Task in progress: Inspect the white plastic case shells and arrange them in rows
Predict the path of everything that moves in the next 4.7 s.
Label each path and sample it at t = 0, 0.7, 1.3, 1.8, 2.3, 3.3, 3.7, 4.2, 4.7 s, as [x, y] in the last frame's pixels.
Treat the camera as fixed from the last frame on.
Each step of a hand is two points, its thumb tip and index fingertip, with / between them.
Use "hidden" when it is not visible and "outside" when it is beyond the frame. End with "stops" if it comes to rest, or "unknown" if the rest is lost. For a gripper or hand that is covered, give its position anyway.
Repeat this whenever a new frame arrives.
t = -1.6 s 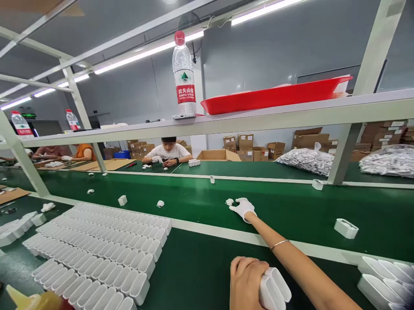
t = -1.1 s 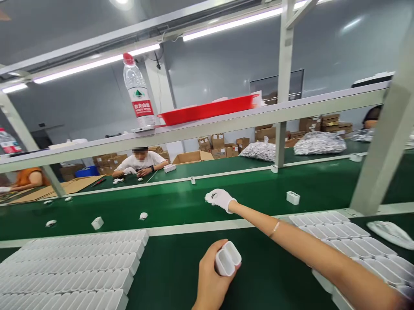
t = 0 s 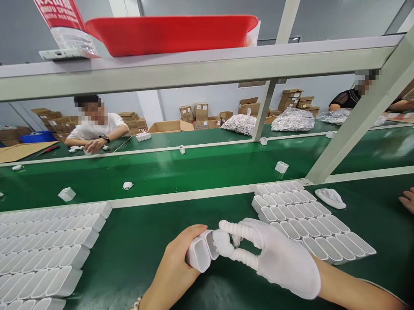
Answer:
pair of white plastic case shells: [203, 251] [206, 254] [215, 273] [215, 274] [220, 281] [221, 269] [214, 254] [211, 258] [212, 268]
white insert with circuit board: [223, 243] [221, 247] [226, 267] [226, 270] [234, 285] [231, 266] [222, 250] [220, 254] hidden
white insert with circuit board: [127, 185] [127, 185] [127, 185] [127, 185] [127, 185] [127, 185] [190, 179] [198, 184] [231, 274]
left hand: [199, 254]/[209, 233] [203, 256]/[213, 237] [229, 286]/[224, 251] [229, 285]/[227, 251] [235, 299]/[230, 258] [233, 290]/[229, 254] [224, 276]/[217, 239] [222, 273]/[216, 242] [212, 267]/[221, 244]
right hand: [228, 250]/[214, 225] [224, 263]/[214, 247] [223, 279]/[203, 236] [223, 256]/[202, 241] [226, 281]/[200, 249] [217, 211]/[211, 206] [187, 180]/[188, 177] [195, 196]/[199, 192] [233, 283]/[234, 285]

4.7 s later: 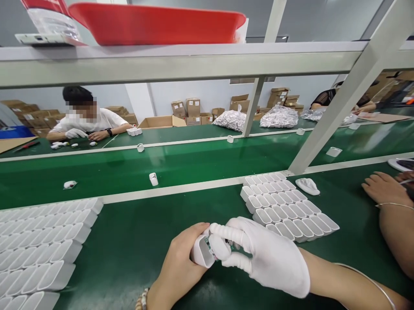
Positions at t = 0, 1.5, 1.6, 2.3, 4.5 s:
pair of white plastic case shells: [203, 250] [201, 250] [202, 252] [222, 257] [254, 168]
white insert with circuit board: [219, 246] [199, 241] [201, 242] [232, 248] hidden
left hand: [204, 249]/[211, 228] [213, 255]/[216, 236] [219, 259]/[218, 237] [226, 279]/[223, 243] [242, 199]/[246, 190]
right hand: [221, 260]/[222, 261] [211, 278]/[201, 247] [211, 265]/[196, 229] [209, 280]/[186, 234] [356, 204]/[328, 195]

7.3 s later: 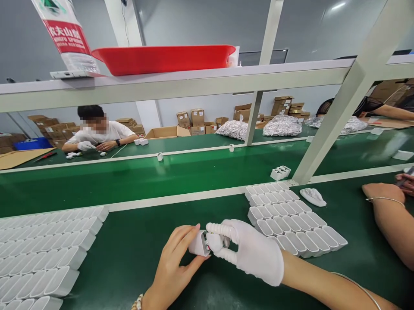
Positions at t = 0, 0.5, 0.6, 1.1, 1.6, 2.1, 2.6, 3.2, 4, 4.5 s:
single white plastic case shell: [199, 244] [201, 246] [200, 247] [201, 247] [209, 259] [207, 256] [193, 236] [202, 193] [208, 180] [186, 178]
white insert with circuit board: [214, 242] [217, 243] [215, 244] [213, 246] [216, 260] [219, 256] [205, 238] [215, 191] [218, 176] hidden
left hand: [203, 251]/[204, 228] [208, 255]/[205, 232] [207, 256]/[204, 233] [209, 256]/[205, 232] [215, 279]/[205, 242] [213, 272]/[204, 238] [196, 239]/[187, 221] [206, 200]/[198, 186] [211, 183]/[204, 176] [183, 175]/[185, 175]
right hand: [212, 249]/[204, 243] [219, 256]/[217, 254] [219, 258]/[218, 256] [214, 272]/[200, 239] [210, 264]/[191, 226] [213, 269]/[191, 234] [199, 240]/[191, 223] [267, 192]/[258, 193] [324, 148]/[314, 170] [317, 163]/[334, 177]

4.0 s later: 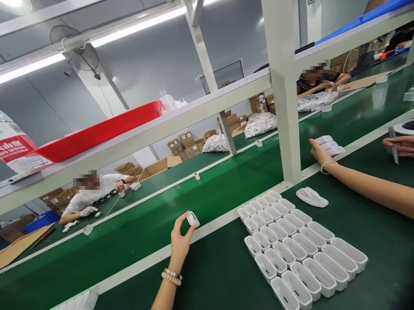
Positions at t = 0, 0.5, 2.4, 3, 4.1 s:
single white plastic case shell: [193, 220] [173, 224] [171, 225] [252, 184] [252, 184]
left hand: [196, 224]/[188, 217] [169, 221]/[173, 219] [153, 227]/[150, 209] [185, 246]/[184, 240] [201, 294]/[195, 291]
right hand: [290, 149]/[293, 174] [289, 168]/[314, 177] outside [225, 262]/[223, 248] outside

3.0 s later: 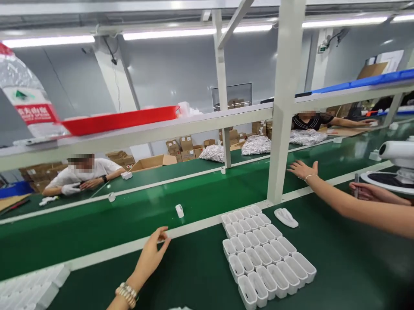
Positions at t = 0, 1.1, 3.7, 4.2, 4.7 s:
pair of white plastic case shells: hidden hidden [216, 251] [176, 262] [181, 270]
left hand: [169, 237]/[169, 233] [174, 285]/[168, 281] [211, 266]/[218, 257] [171, 279]/[178, 270] [184, 292]/[185, 264]
right hand: [203, 255]/[204, 244] outside unknown

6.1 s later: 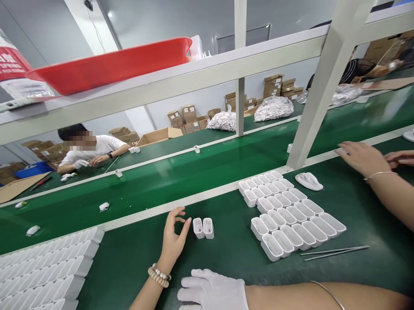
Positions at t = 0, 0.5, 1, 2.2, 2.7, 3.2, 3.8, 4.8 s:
pair of white plastic case shells: [203, 228] [203, 228] [203, 228] [208, 233] [216, 226] [212, 233] [191, 239] [185, 263]
white insert with circuit board: [104, 207] [104, 207] [104, 207] [104, 207] [104, 207] [118, 216] hidden hidden
left hand: [188, 222]/[185, 209] [182, 222]/[185, 213] [191, 231]/[190, 211] [218, 248]/[208, 224] [226, 242]/[222, 229] [220, 246]/[215, 230] [201, 247]/[199, 232] [190, 267]/[198, 240]
right hand: outside outside outside [197, 220]/[196, 201] [147, 200]/[149, 195] [138, 207]/[142, 205] [196, 254]/[192, 240] [205, 264]/[208, 268]

